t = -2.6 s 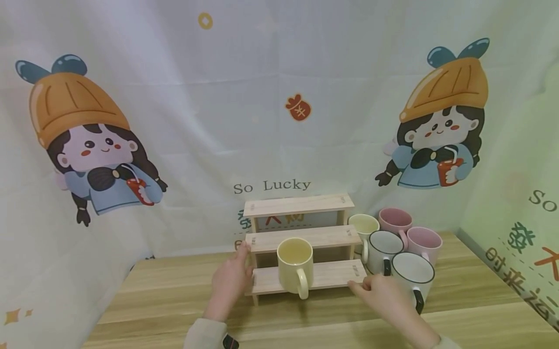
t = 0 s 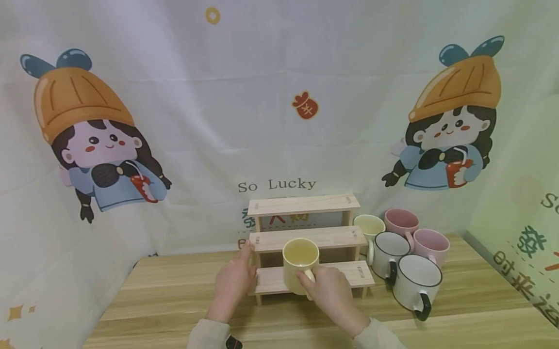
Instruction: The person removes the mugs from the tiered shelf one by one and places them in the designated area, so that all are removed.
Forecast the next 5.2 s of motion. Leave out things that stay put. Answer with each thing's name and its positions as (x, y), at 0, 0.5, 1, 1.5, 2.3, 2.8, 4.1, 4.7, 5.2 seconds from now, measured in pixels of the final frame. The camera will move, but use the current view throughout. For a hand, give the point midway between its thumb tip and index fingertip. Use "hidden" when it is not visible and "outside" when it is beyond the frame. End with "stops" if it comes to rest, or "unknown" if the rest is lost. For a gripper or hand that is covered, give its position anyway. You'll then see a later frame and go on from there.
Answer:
large pale yellow mug: (300, 265) (301, 266) (305, 271) (313, 272) (331, 272) (344, 268) (393, 261) (439, 255) (474, 256)
right hand: (297, 273) (302, 272) (306, 270) (316, 271) (332, 271) (345, 270) (396, 267) (439, 265) (469, 262)

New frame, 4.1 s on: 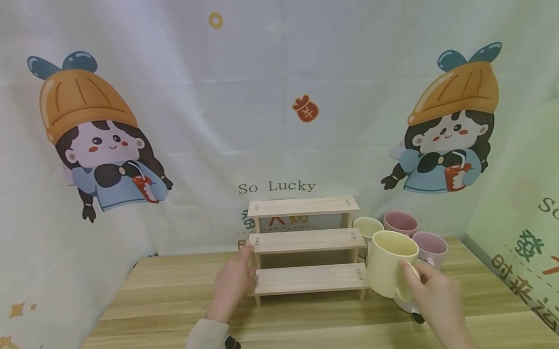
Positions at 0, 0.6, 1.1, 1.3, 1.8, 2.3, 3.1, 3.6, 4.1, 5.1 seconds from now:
large pale yellow mug: (391, 263) (436, 258) (471, 258) (476, 263) (472, 276) (462, 281) (458, 284) stops
right hand: (394, 269) (437, 267) (466, 264) (472, 268) (466, 279) (458, 282) (452, 283) (450, 284) (443, 284) (438, 286)

